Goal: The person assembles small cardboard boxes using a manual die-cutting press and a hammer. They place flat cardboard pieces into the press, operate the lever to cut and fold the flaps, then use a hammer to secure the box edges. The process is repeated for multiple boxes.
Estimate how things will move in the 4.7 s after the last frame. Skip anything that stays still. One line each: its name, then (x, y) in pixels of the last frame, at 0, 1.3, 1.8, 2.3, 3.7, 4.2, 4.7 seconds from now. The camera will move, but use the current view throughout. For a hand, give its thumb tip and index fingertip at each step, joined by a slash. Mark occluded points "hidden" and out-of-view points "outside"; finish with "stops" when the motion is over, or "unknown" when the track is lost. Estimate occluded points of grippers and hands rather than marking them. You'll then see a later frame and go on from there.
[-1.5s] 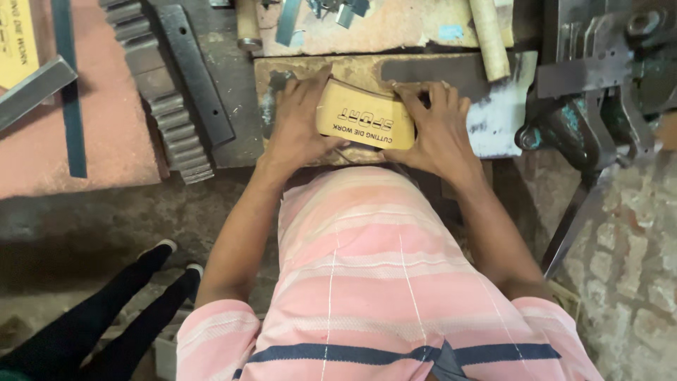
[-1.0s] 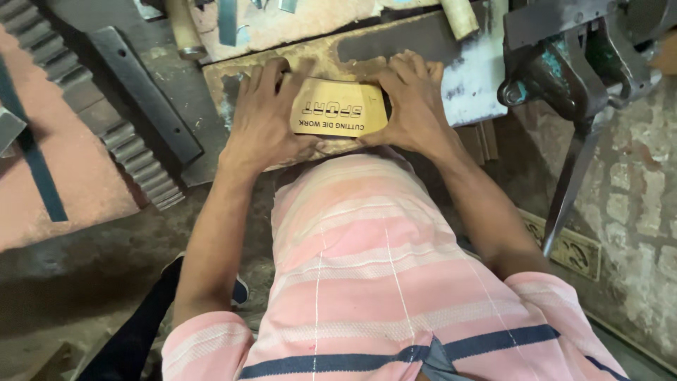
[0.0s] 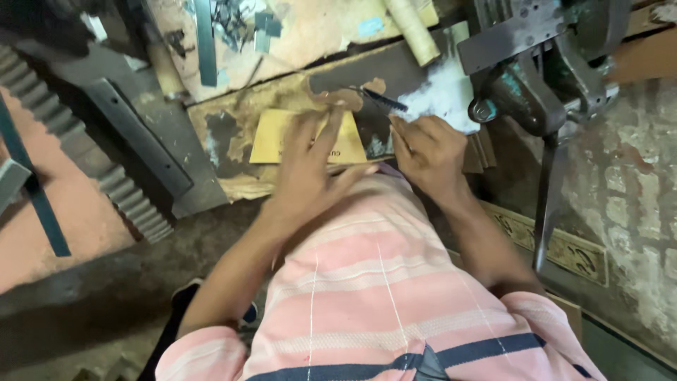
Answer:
bent blue steel strip: (365, 93) hidden hidden (366, 128) (362, 133) stops
steel press lever: (546, 203) (524, 237) (525, 228) (552, 202) stops
left hand: (367, 167)/(344, 103) outside unknown
right hand: (395, 129)/(393, 119) (535, 274)/(548, 285) (522, 259)/(544, 260) (382, 133)/(382, 110) (346, 169)/(352, 102) (349, 168)/(353, 96) (346, 164)/(346, 112)

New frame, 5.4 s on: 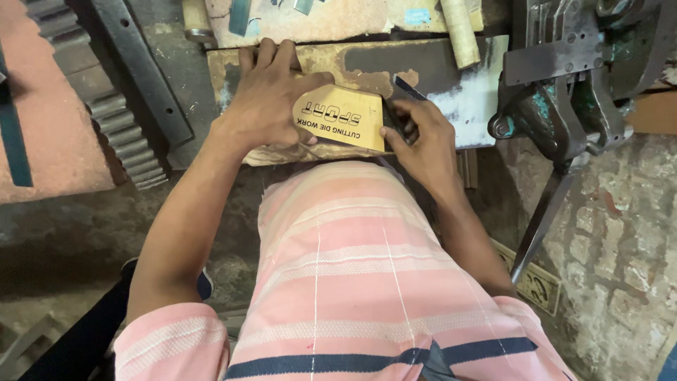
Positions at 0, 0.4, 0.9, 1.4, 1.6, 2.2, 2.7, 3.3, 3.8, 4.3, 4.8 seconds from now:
yellow printed wooden die block: (341, 116) (317, 113) stops
bent blue steel strip: (387, 109) (375, 73) (69, 197) (110, 96) (138, 133) (192, 155) (197, 150) (204, 149) (208, 147) (202, 146) (201, 146)
wooden-handled hammer: (458, 29) (458, 29) outside (354, 65) (259, 175) (227, 242) (213, 235) (216, 230) (219, 241) (221, 234) (220, 230)
left hand: (310, 147)/(329, 84) (336, 138)/(338, 76) (156, 186)/(127, 182) (142, 115)/(104, 97) (176, 163)/(157, 129) (213, 187)/(205, 139) (221, 175)/(209, 130) (225, 170)/(216, 125) (227, 172)/(218, 129) (222, 172)/(216, 131) (221, 171)/(219, 132)
right hand: (384, 132)/(396, 104) (398, 115)/(400, 103) (408, 4)/outside (352, 104)/(360, 106) (290, 190)/(297, 188) (253, 268)/(267, 253) (253, 262)/(272, 254) (256, 257)/(275, 256) (253, 263)/(275, 248) (259, 259)/(277, 254) (263, 257)/(279, 249)

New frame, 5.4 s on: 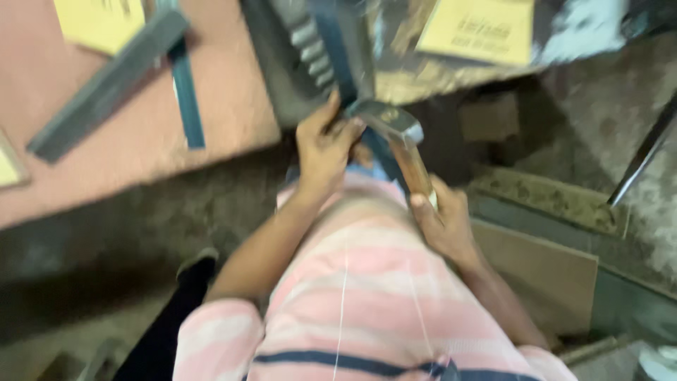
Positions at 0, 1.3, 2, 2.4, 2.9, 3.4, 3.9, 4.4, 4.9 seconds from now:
bent blue steel strip: (343, 76) (155, 190) (133, 186) (117, 178) (117, 178) (117, 178) (117, 178) (117, 178) (297, 124)
wooden-handled hammer: (407, 157) (461, 8) (461, 8) outside (352, 120) (327, 157) (392, 131) outside outside
flat grey steel bar: (108, 85) (13, 159) (217, 182) (223, 178) (228, 169) (226, 174) (240, 163) (239, 158) (239, 115)
left hand: (360, 120)/(349, 85) (77, 117)/(72, 100) (241, 174)/(239, 168) (237, 174)/(237, 172) (238, 168)/(238, 164) (241, 165)/(238, 159) (239, 164)/(238, 158) (236, 167)/(236, 159) (229, 131)/(236, 102)
right hand: (421, 194)/(423, 194) (317, 144)/(308, 159) (305, 155)/(301, 171) outside (376, 145)/(383, 123) (370, 173)/(380, 153) (403, 134)/(406, 126) (426, 34)/(425, 34) (362, 144)/(351, 143)

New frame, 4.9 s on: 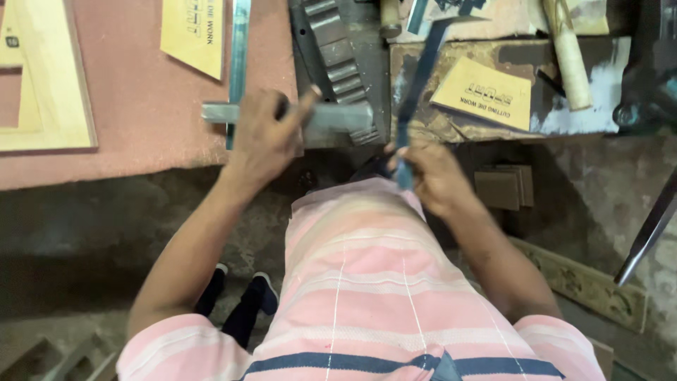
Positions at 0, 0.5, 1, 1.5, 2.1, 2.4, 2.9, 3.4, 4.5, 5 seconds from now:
yellow printed wooden die block: (484, 93) (484, 93) (456, 103) (465, 108) (485, 102) (395, 81) (303, 69) (310, 80) (309, 74) (314, 75)
bent blue steel strip: (418, 85) (562, 33) (593, 36) (598, 20) (662, 18) (459, 23) (313, 38) (288, 72) (281, 65) (289, 66)
wooden-handled hammer: (567, 48) (567, 48) (567, 48) (567, 48) (567, 48) (567, 48) (553, 4) (416, 59) (366, 44) (378, 39)
flat grey steel bar: (291, 114) (202, 93) stops
left hand: (295, 118)/(313, 91) (435, 129)/(437, 102) (432, 129)/(424, 65) (451, 124)/(439, 61) (452, 123)/(494, 46) (352, 87)/(373, 49) (263, 78)/(277, 45) (273, 77)/(291, 49) (269, 78)/(287, 53) (265, 79)/(288, 52)
right hand: (406, 149)/(395, 147) (543, 114)/(554, 99) (495, 130)/(531, 74) (489, 132)/(524, 79) (488, 122)/(526, 71) (512, 75)/(551, 1) (541, 2)/(552, 4) (408, 82)/(413, 42) (397, 68)/(389, 32) (411, 68)/(404, 32)

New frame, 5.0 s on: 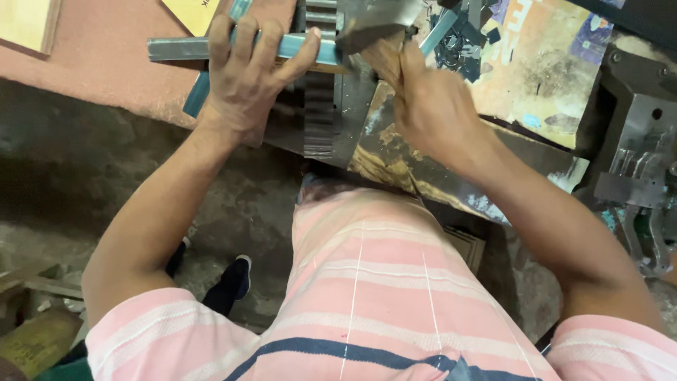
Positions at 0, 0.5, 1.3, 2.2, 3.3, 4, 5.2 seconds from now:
yellow printed wooden die block: (319, 67) (455, 177) (446, 153) (448, 154) (453, 160) stops
bent blue steel strip: (294, 48) (469, 154) (453, 134) (457, 137) (648, 161) (552, 166) (498, 123)
wooden-handled hammer: (389, 58) (533, 103) (552, 132) stops
steel press lever: (613, 284) (613, 284) (613, 284) (613, 284) (557, 317) (491, 332) (598, 296)
left hand: (271, 52)/(302, 35) (405, 175)/(448, 142) (415, 173)/(427, 99) (419, 171)/(425, 106) (621, 169)/(637, 154) (605, 151)/(612, 152) (493, 221)/(501, 203)
right hand: (410, 97)/(415, 62) (521, 127)/(528, 114) (447, 189)/(489, 133) (455, 192)/(496, 154) (537, 301)/(561, 310) (487, 366)/outside (520, 171)/(527, 152)

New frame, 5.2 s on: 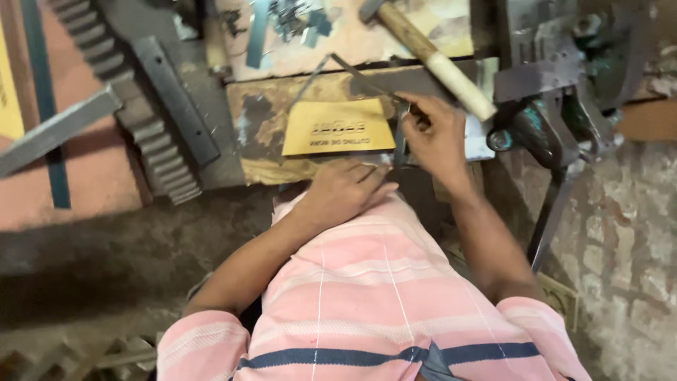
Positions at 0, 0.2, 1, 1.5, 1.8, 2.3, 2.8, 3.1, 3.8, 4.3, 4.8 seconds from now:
yellow printed wooden die block: (338, 127) (338, 127) (312, 127) (325, 137) (324, 117) (334, 110) (355, 136) (339, 181) (353, 211) stops
bent blue steel strip: (360, 74) (326, 89) (278, 103) (334, 127) (307, 87) (357, 182) (346, 197) (326, 210) (344, 246) stops
small black blade piece: (426, 100) (426, 100) (426, 100) (426, 100) (426, 100) (426, 100) (426, 100) (419, 111) (329, 163) stops
left hand: (387, 182)/(384, 161) (308, 169)/(295, 150) (299, 160)/(264, 81) (324, 149)/(297, 76) (343, 128)/(300, 75) (355, 120)/(310, 71) (364, 120)/(325, 72) (337, 154)/(325, 131) (342, 178)/(328, 162) (343, 180)/(331, 168) (342, 181)/(331, 167)
right hand: (408, 112)/(405, 89) (377, 106)/(365, 85) (343, 162)/(340, 97) (336, 169)/(328, 108) (341, 152)/(329, 112) (349, 142)/(339, 128) (346, 153)/(343, 147) (403, 114)/(404, 97) (353, 167)/(342, 157) (351, 177)/(341, 159) (354, 177)/(345, 160)

